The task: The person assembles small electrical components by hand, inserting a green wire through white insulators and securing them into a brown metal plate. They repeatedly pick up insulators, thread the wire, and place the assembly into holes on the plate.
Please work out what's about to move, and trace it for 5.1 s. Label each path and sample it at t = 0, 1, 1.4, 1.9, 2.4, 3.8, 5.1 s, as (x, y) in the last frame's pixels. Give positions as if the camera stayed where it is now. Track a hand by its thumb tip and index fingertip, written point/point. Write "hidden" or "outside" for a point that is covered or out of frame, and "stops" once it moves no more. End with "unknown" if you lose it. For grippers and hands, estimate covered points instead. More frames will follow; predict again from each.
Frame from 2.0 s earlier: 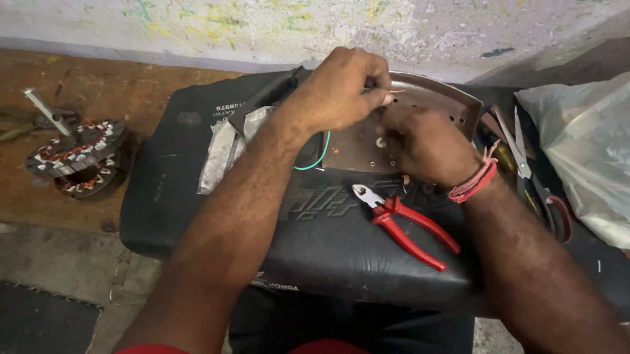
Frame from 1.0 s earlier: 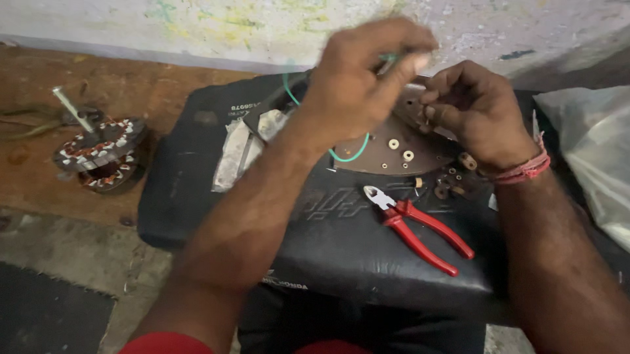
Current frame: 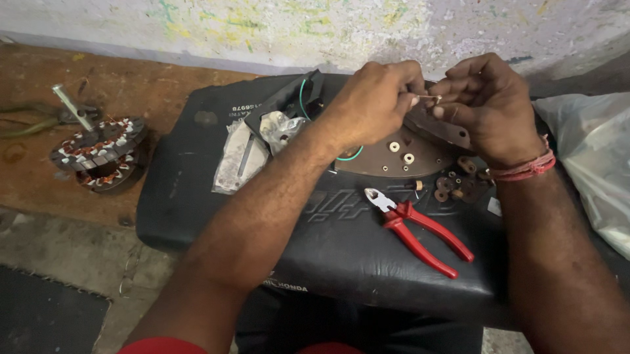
green wire: (352, 156) (353, 156) (352, 155) (316, 123) (322, 126) (350, 155) (358, 159)
left hand: (412, 99)/(414, 94) (418, 103)/(420, 100) (423, 100)/(417, 98) (432, 102)/(419, 102) (430, 97)/(424, 93) (416, 110)/(410, 109) (418, 104)/(422, 102)
right hand: (438, 106)/(451, 74) (431, 105)/(452, 75) (425, 113)/(454, 76) (432, 105)/(463, 68) (425, 98)/(458, 69) (421, 114)/(434, 109) (433, 100)/(447, 105)

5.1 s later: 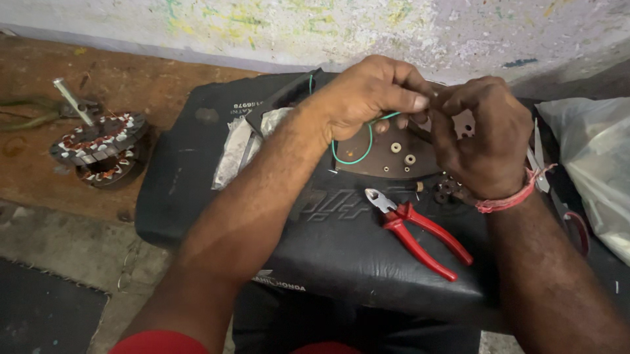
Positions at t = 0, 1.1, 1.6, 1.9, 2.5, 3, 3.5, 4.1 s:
green wire: (360, 158) (302, 115) (354, 141) (286, 101) stops
left hand: (422, 103)/(426, 101) (429, 121)/(433, 119) (409, 95)/(406, 88) (413, 96)/(413, 93) (410, 87)/(407, 82) (422, 96)/(418, 90) (409, 88)/(408, 82) (408, 87)/(410, 77)
right hand: (437, 99)/(452, 104) (442, 112)/(448, 95) (435, 108)/(441, 91) (426, 102)/(435, 99) (435, 98)/(441, 84) (441, 91)/(430, 106) (429, 96)/(435, 92) (440, 99)/(452, 81)

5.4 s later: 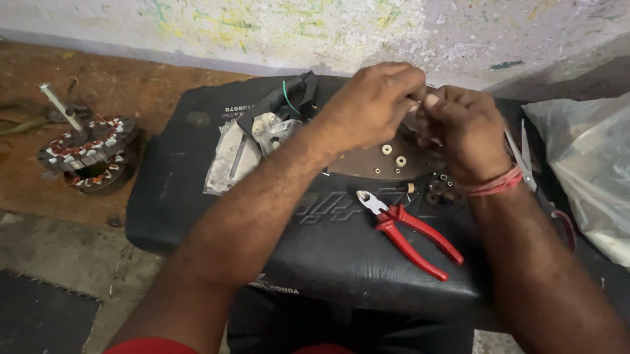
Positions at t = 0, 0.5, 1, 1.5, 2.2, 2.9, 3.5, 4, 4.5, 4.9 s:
green wire: (290, 102) (286, 106) (289, 105) (285, 108) (289, 103) (299, 93) (318, 115) (320, 117) (316, 113) (301, 86)
left hand: (410, 102)/(411, 95) (403, 94)/(406, 87) (412, 97)/(412, 90) (402, 98)/(403, 92) (404, 95)/(406, 90) (411, 95)/(415, 85) (441, 104)/(407, 100) (435, 101)/(414, 92) (425, 99)/(421, 91) (421, 94)/(414, 94)
right hand: (429, 97)/(426, 115) (427, 95)/(432, 91) (437, 93)/(421, 107) (424, 100)/(430, 97) (434, 104)/(439, 89) (444, 87)/(436, 91) (424, 102)/(420, 100) (423, 102)/(424, 111) (422, 104)/(420, 103) (426, 113)/(419, 110)

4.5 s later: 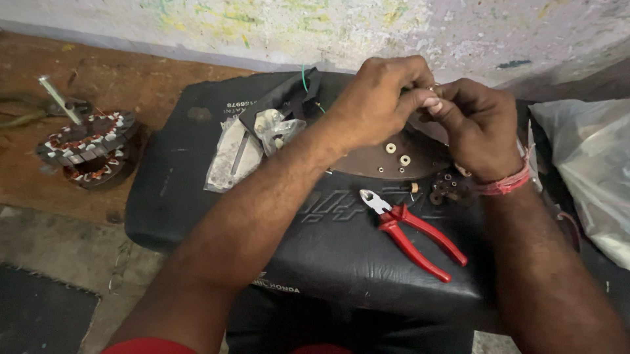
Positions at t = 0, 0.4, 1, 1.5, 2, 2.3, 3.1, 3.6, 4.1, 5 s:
green wire: (321, 109) (306, 81) (347, 156) (358, 165) (349, 165) (353, 165) (350, 163) (348, 166) (350, 165) (368, 149)
small metal screw: (431, 90) (430, 91) (427, 91) (419, 78) (421, 99) (423, 95) (421, 101) hidden hidden hidden
small clear bag of insulators: (279, 131) (279, 131) (279, 131) (279, 131) (279, 131) (279, 131) (279, 131) (279, 131) (279, 131) (341, 148)
left hand: (432, 97)/(428, 89) (428, 91)/(421, 91) (431, 77)/(424, 74) (421, 87)/(431, 68) (411, 102)/(437, 85) (422, 99)/(428, 83) (417, 89)/(414, 89) (411, 118)/(413, 112) (410, 118)/(422, 84) (336, 126)/(325, 118)
right hand: (429, 102)/(427, 101) (433, 111)/(426, 108) (420, 123)/(422, 111) (409, 141)/(412, 120) (449, 106)/(448, 95) (454, 99)/(448, 91) (417, 136)/(426, 111) (413, 135)/(424, 116) (419, 146)/(417, 130) (401, 163)/(411, 139)

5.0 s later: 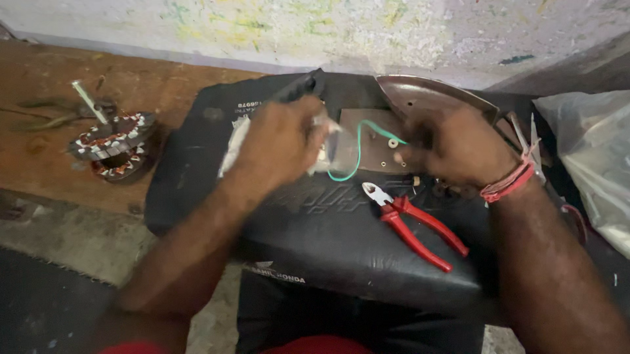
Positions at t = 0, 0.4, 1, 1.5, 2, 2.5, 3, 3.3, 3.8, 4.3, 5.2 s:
green wire: (358, 148) (339, 141) (339, 141) (339, 141) (339, 141) (339, 141) (339, 141) (339, 141) (339, 141) (346, 172) (417, 72)
small clear bag of insulators: (333, 148) (334, 171) (334, 162) (326, 169) (315, 164) (326, 167) (289, 170) (313, 171) stops
white ceramic insulator: hidden hidden hidden hidden hidden (379, 127) (394, 134) (401, 141) (411, 152) hidden hidden
left hand: (331, 125)/(320, 118) (326, 154)/(322, 148) (331, 146)/(333, 141) (323, 142)/(328, 128) (302, 139)/(307, 127) (331, 184)/(330, 125) (285, 177)/(294, 158) (289, 135)/(293, 112) (283, 108)/(288, 92) (339, 158)/(340, 145) (374, 7)/(368, 6)
right hand: (397, 161)/(407, 137) (383, 144)/(392, 126) (344, 176)/(340, 162) (332, 162)/(337, 161) (321, 169)/(323, 162) (382, 129)/(373, 120) (399, 135)/(389, 126) (415, 132)/(403, 124) (420, 139)/(408, 138) (397, 123)/(399, 108) (416, 89)/(424, 74)

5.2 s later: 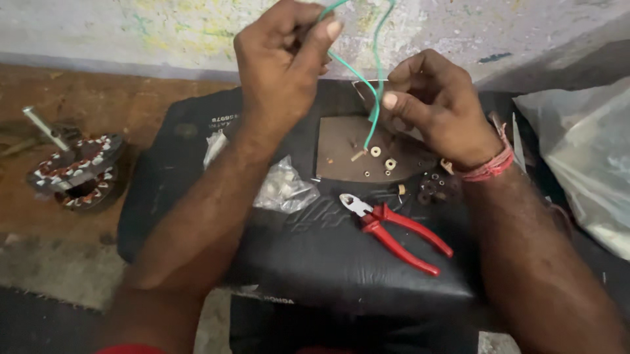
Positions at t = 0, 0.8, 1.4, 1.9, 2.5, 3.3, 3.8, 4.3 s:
green wire: (372, 87) (310, 97) (327, 159) (335, 164) stops
small metal screw: (358, 155) (370, 113) (378, 82) (381, 84) (376, 85) (375, 88) (377, 95) (377, 89)
left hand: (335, 22)/(330, 21) (299, 45)/(276, 11) (364, 93)/(364, 84) (377, 95)/(377, 93) (375, 95)/(369, 96) (376, 99)/(370, 99) (378, 105)/(369, 101) (369, 91)/(373, 84)
right hand: (387, 99)/(393, 83) (396, 86)/(404, 79) (381, 95)/(389, 83) (395, 82)/(410, 78) (387, 93)/(389, 91) (388, 91)/(386, 89) (390, 91)/(392, 83) (385, 92)/(385, 91)

